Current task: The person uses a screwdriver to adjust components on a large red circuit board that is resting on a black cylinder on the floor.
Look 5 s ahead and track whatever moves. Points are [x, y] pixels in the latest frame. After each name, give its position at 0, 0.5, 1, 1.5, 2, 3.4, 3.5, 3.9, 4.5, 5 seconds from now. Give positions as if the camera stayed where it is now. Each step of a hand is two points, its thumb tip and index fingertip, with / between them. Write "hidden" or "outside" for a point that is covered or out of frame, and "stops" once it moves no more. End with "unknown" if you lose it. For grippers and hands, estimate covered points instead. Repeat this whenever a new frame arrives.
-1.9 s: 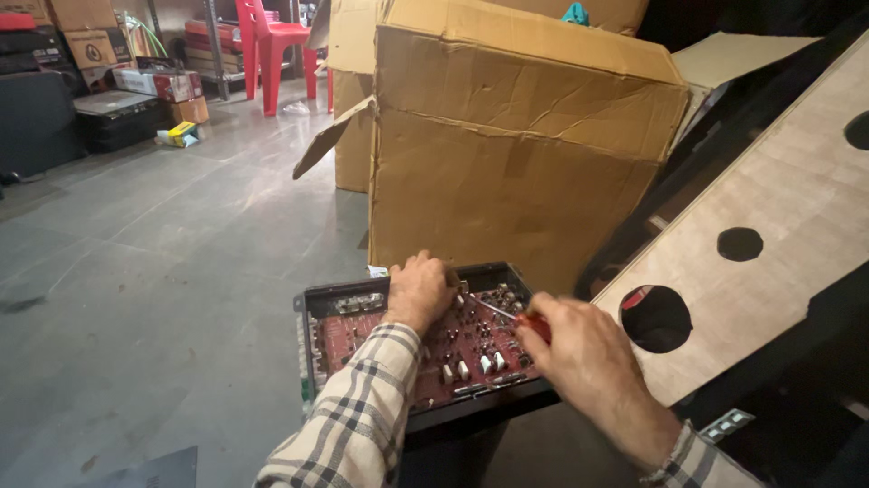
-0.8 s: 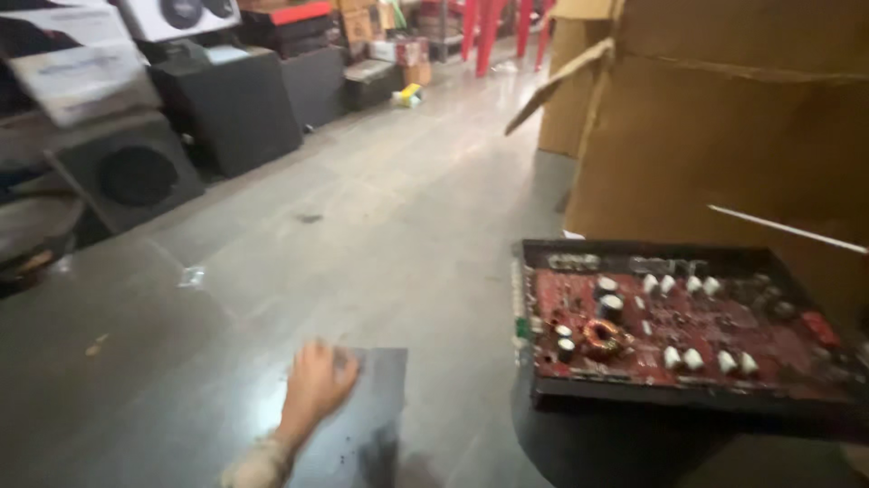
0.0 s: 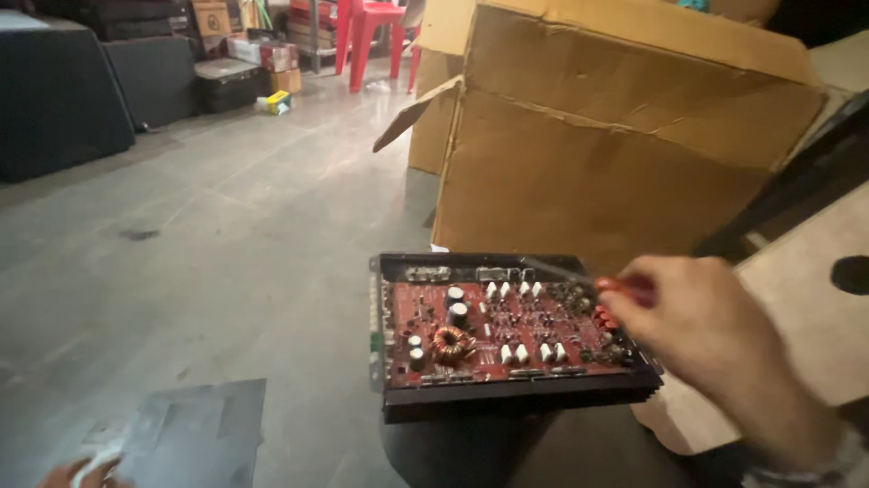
red-handled screwdriver: [595, 282] [574, 299] [565, 304] [564, 308] [568, 315] [539, 285] [535, 291] [533, 289] [529, 286] [542, 294]
left hand: [167, 440]/[160, 422] [489, 271]/[487, 254] [487, 281]/[485, 268] [489, 283]/[485, 267] [489, 273]/[496, 262] [484, 271]/[475, 256] [493, 277]/[484, 257] [498, 279]/[491, 257] [501, 269]/[501, 257] [491, 268]/[498, 263]
right hand: [607, 294]/[631, 289] [580, 306]/[603, 313] [573, 317]/[595, 318] [575, 321]/[593, 315] [573, 317]/[584, 328] [542, 304]/[533, 308] [548, 317]/[544, 317] [568, 311]/[575, 306] [556, 324]/[557, 299] [558, 309]/[572, 314]

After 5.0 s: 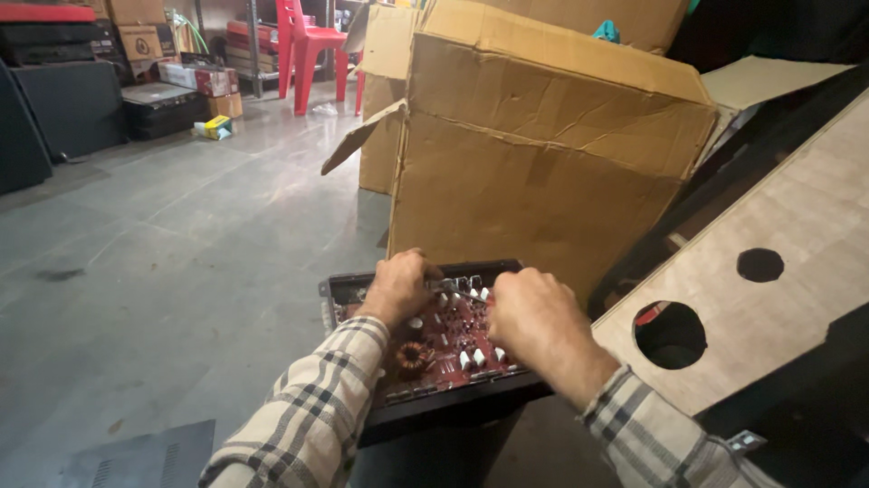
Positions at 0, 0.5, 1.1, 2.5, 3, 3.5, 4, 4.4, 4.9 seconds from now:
red-handled screwdriver: [482, 302] [487, 306] [489, 313] [483, 312] [483, 310] [482, 318] [493, 315] [499, 314] [530, 288]
open amplifier with red circuit board: [448, 342] [450, 336] [453, 333] [453, 332] [453, 333] [455, 344] [466, 346] [469, 348] [456, 345]
left hand: [433, 282]/[439, 277] [430, 277]/[431, 277] [432, 272]/[431, 271] [436, 275]/[435, 272] [436, 270]/[438, 270] [441, 276]/[443, 277] [446, 285]/[450, 280] [451, 284]/[443, 280] [250, 317]/[233, 316]
right hand: [497, 315]/[510, 318] [499, 323]/[524, 323] [497, 326]/[511, 332] [492, 332]/[503, 321] [498, 332]/[498, 314] [496, 338]/[504, 334] [510, 337]/[517, 338] [518, 335]/[518, 330] [543, 312]/[541, 283]

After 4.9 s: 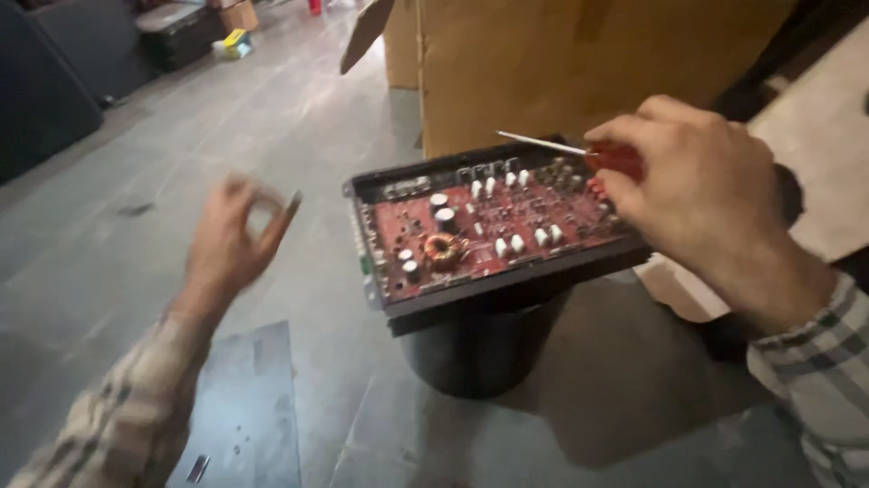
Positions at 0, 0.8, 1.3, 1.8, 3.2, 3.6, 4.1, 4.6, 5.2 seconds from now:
red-handled screwdriver: [584, 152] [578, 167] [527, 179] [505, 192] [501, 202] [497, 204] [504, 210] [517, 206] [481, 201]
open amplifier with red circuit board: [492, 228] [492, 228] [492, 228] [504, 213] [507, 211] [503, 213] [500, 216] [499, 214] [504, 220]
small metal clamp strip: [293, 203] [250, 408] [250, 408] [250, 408] hidden hidden hidden hidden hidden
left hand: [288, 215]/[273, 215] [249, 397]/[244, 398] [414, 165]/[397, 136] [424, 185]/[409, 160] [436, 188]/[439, 182] stops
right hand: [601, 180]/[599, 144] [597, 195]/[599, 163] [543, 187]/[547, 166] [516, 204]/[522, 183] [509, 209]/[525, 203] [503, 210]/[516, 201] [513, 218]/[523, 199] [518, 203]/[520, 218] [514, 240]/[514, 211]

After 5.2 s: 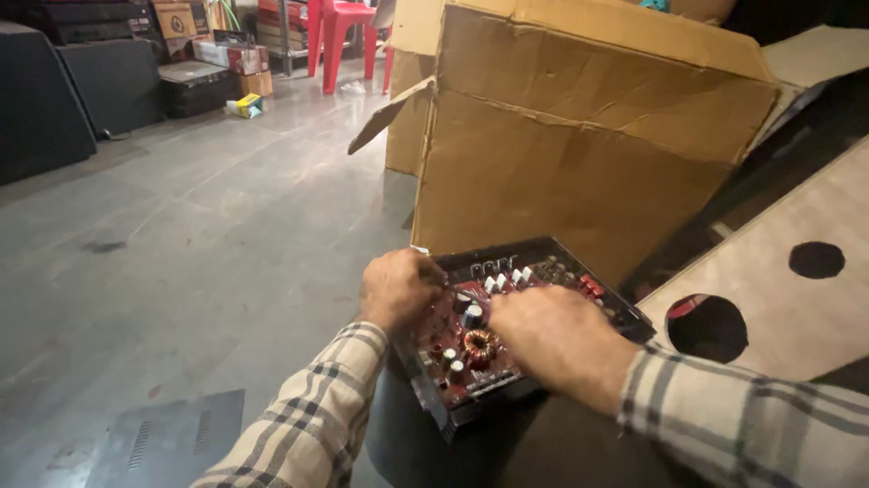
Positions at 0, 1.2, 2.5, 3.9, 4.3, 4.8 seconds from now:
red-handled screwdriver: [482, 306] [458, 284] [515, 302] [513, 285] [510, 292] [518, 299]
left hand: [434, 290]/[438, 280] [449, 287]/[422, 265] [467, 290]/[502, 293] [489, 291]/[500, 279] [492, 298]/[494, 290] [491, 300]/[497, 287]
right hand: [513, 347]/[511, 319] [499, 289]/[515, 281] [519, 321]/[509, 294] [522, 280]/[529, 310] [524, 288]/[537, 284] [517, 307]/[515, 278]

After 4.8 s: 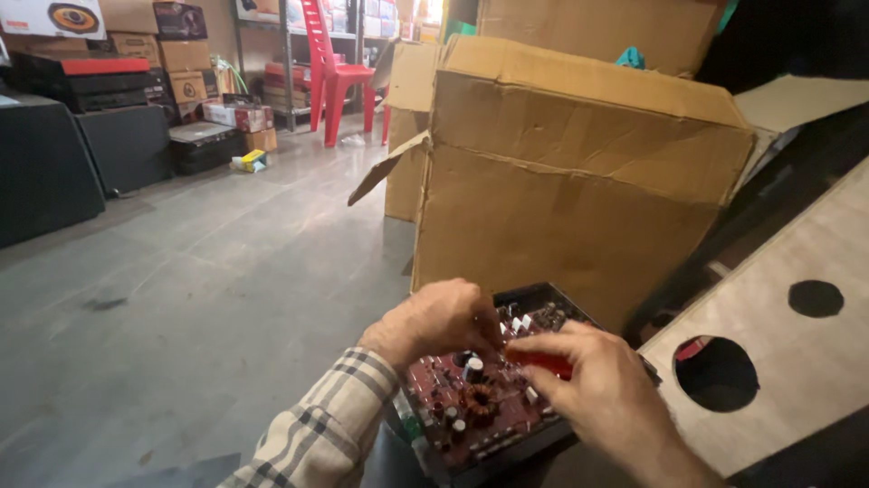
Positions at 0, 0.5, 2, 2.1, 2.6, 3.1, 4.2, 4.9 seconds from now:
red-handled screwdriver: [521, 357] [516, 352] [516, 370] [517, 371] [532, 352] [530, 341] [498, 375] [495, 377]
left hand: [493, 357]/[499, 343] [485, 340]/[479, 330] [436, 317]/[440, 321] [434, 317]/[437, 320] [437, 323]/[433, 325] [198, 421]/[185, 414] [205, 423]/[200, 415] [415, 349]/[422, 341]
right hand: [520, 365]/[516, 334] [523, 351]/[519, 350] [517, 389]/[529, 358] [522, 388]/[534, 369] [539, 375]/[542, 342] [540, 362]/[542, 335] [505, 382]/[519, 371] [498, 382]/[519, 383]

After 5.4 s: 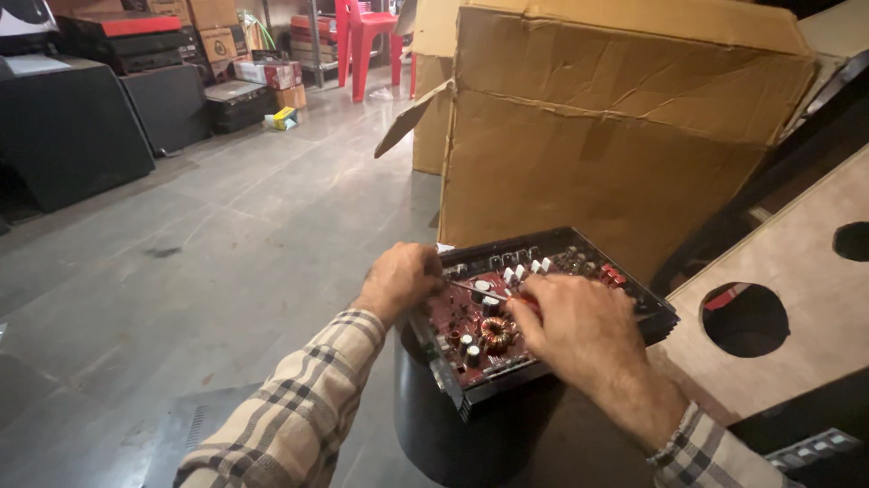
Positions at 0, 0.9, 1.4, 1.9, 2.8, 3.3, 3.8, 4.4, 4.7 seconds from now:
red-handled screwdriver: [508, 300] [507, 298] [506, 308] [491, 299] [483, 290] [479, 283] [512, 286] [479, 288] [476, 290]
open amplifier with red circuit board: [530, 314] [526, 313] [525, 314] [529, 311] [527, 312] [523, 305] [513, 307] [524, 308] [520, 313]
left hand: [436, 283]/[434, 274] [437, 284]/[436, 274] [437, 283]/[439, 274] [440, 278]/[441, 268] [442, 285]/[434, 263] [442, 282]/[436, 256] [442, 274]/[443, 259] stops
right hand: [512, 302]/[535, 307] [509, 303]/[533, 308] [515, 308]/[521, 318] [496, 317]/[483, 309] [493, 301]/[487, 306] [521, 312]/[499, 278] [507, 283]/[494, 281] [518, 316]/[499, 296] [500, 300]/[506, 276]

